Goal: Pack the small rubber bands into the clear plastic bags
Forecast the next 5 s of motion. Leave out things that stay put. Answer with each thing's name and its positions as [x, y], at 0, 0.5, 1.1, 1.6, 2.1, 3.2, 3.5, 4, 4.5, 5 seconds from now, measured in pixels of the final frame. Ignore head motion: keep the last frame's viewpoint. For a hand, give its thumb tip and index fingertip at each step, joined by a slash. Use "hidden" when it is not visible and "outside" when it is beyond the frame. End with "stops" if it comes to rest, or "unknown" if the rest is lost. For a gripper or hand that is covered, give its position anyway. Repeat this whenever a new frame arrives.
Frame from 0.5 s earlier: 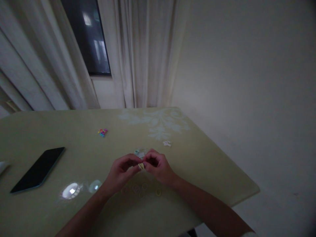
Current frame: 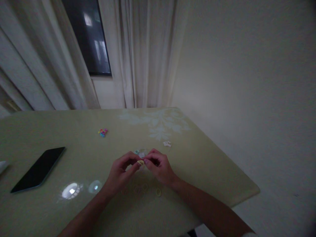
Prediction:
bunch of yellow rubber bands: [141, 163] [141, 161] [142, 159] [141, 159] [141, 160] [143, 159] [143, 159] [148, 150] [139, 155] [139, 153]
left hand: [141, 162]/[141, 162] [141, 162]/[141, 161] [141, 161]/[143, 157] [141, 161]/[142, 156] [141, 161]/[142, 158] [140, 161]/[142, 157] [140, 161]/[143, 157] [133, 152]/[134, 146] [138, 162]/[138, 147] [139, 162]/[139, 148]
right hand: [144, 160]/[142, 163] [140, 166]/[143, 162] [142, 163]/[142, 161] [143, 160]/[142, 161] [144, 159]/[144, 161] [141, 164]/[143, 162] [142, 164]/[144, 162] [147, 153]/[149, 153] [140, 158]/[140, 157] [141, 159]/[139, 159]

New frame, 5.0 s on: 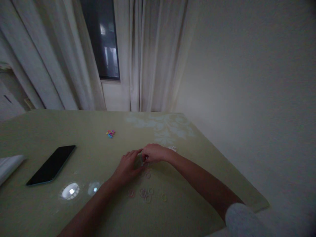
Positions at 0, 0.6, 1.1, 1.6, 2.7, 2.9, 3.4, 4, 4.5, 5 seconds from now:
bunch of yellow rubber bands: [144, 156] [145, 152] [144, 155] hidden [144, 162] stops
bunch of pale pink rubber bands: [147, 194] [147, 194] [147, 194] [147, 194] [147, 194] [147, 194] [144, 194] [144, 193] [150, 173] [146, 165]
left hand: [144, 165]/[144, 151] [144, 166]/[142, 149] [144, 166]/[142, 148] [143, 166]/[142, 148] [138, 173]/[140, 173] [138, 173]/[139, 175] [137, 172]/[137, 176] [142, 171]/[143, 171] [149, 173]/[146, 173] [146, 165]/[146, 165]
right hand: [146, 162]/[143, 163] [145, 154]/[144, 153] [145, 157]/[144, 156] [146, 162]/[144, 162] [149, 188]/[149, 185] [151, 193]/[149, 193] [148, 202]/[147, 199] [146, 199]/[149, 194] [148, 175]/[149, 173] [146, 167]/[146, 167]

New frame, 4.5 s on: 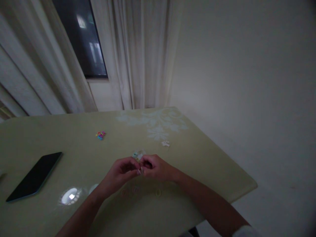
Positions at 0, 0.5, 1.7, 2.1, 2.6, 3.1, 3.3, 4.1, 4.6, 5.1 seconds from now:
bunch of pale pink rubber bands: [140, 171] [136, 164] [132, 163] [132, 164] [132, 166] [133, 168] [136, 170] [126, 157] stops
left hand: [141, 171]/[139, 172] [137, 163]/[138, 164] [134, 163]/[134, 161] [134, 164]/[135, 163] [135, 165]/[135, 164] [136, 167]/[134, 167] [137, 168]/[136, 168] [130, 155]/[130, 155] stops
right hand: [141, 173]/[143, 170] [138, 166]/[139, 165] [137, 191]/[139, 189] [134, 194]/[138, 188] [133, 193]/[137, 190] [141, 169]/[141, 168] [137, 172]/[140, 169] [129, 187]/[130, 182] [125, 197]/[128, 192] [123, 195]/[125, 187]

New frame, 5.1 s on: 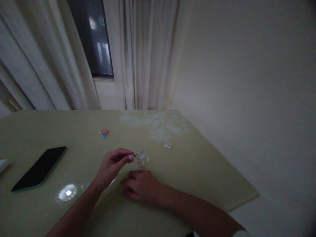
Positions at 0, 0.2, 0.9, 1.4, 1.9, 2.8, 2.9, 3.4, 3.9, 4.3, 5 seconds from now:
bunch of pale pink rubber bands: [131, 157] [132, 158] [131, 159] [139, 168] [138, 165] [138, 170] [138, 167] [141, 162] stops
left hand: [133, 156]/[132, 154] [133, 157]/[134, 156] [133, 158]/[131, 158] [141, 167]/[139, 167] [139, 164]/[140, 163] [139, 168]/[143, 166] [140, 166]/[145, 163] [139, 160]/[146, 154] [141, 160]/[146, 153] [141, 159]/[143, 156] [143, 163]/[140, 161]
right hand: [123, 194]/[125, 186] [122, 196]/[126, 192] [132, 178]/[135, 175] [140, 163]/[141, 166] [139, 163]/[139, 163] [139, 170]/[138, 168] [139, 167]/[139, 166] [140, 161]/[139, 161] [142, 159]/[141, 160] [141, 160]/[140, 161] [143, 159]/[141, 158]

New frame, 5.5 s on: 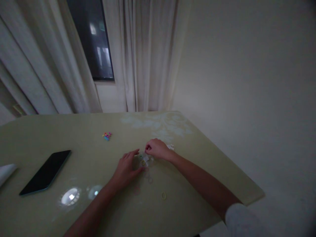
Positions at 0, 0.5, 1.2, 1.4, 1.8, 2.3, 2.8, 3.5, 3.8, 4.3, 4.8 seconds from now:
bunch of purple rubber bands: [150, 180] [150, 180] [149, 176] [149, 174] [148, 172] [146, 172] [148, 176] [147, 177] [147, 169] [147, 167] [147, 166]
left hand: [144, 167]/[140, 151] [140, 166]/[137, 153] [134, 180]/[133, 185] [137, 178]/[137, 184] [132, 180]/[134, 182] [135, 175]/[134, 181] [139, 170]/[140, 173] [147, 175]/[147, 175] [144, 169]/[145, 170] [147, 169]/[146, 167] [147, 167]/[148, 164]
right hand: [147, 151]/[146, 151] [147, 153]/[146, 153] [148, 180]/[147, 177] [148, 180]/[148, 178] [147, 177]/[147, 175] [146, 175]/[147, 174] [147, 179]/[148, 175] [145, 178]/[146, 176] [148, 168]/[146, 169] stops

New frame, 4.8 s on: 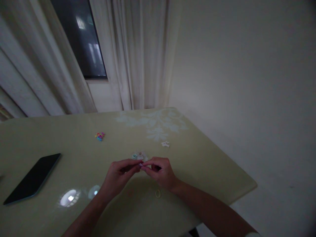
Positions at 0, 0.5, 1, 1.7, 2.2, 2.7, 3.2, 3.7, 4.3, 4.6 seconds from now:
bunch of purple rubber bands: [141, 165] [141, 152] stops
bunch of bright pink rubber bands: [131, 194] [131, 194] [131, 194] [131, 192] [134, 179] [138, 167] [140, 165] [143, 154] [144, 158] [144, 158]
left hand: [141, 166]/[142, 163] [137, 164]/[134, 149] [139, 165]/[136, 151] [129, 193]/[131, 193] [130, 182]/[131, 184] [138, 167]/[138, 168] [141, 165]/[140, 165] [149, 181]/[151, 182] [157, 190]/[159, 192] [152, 187]/[155, 189]
right hand: [141, 169]/[141, 166] [142, 153]/[142, 152] [143, 152]/[140, 154] [142, 173]/[140, 171] [142, 176]/[142, 174] [141, 163]/[143, 164] [138, 167]/[140, 164] [144, 155]/[143, 154] [143, 159]/[145, 160] [144, 158]/[143, 157]

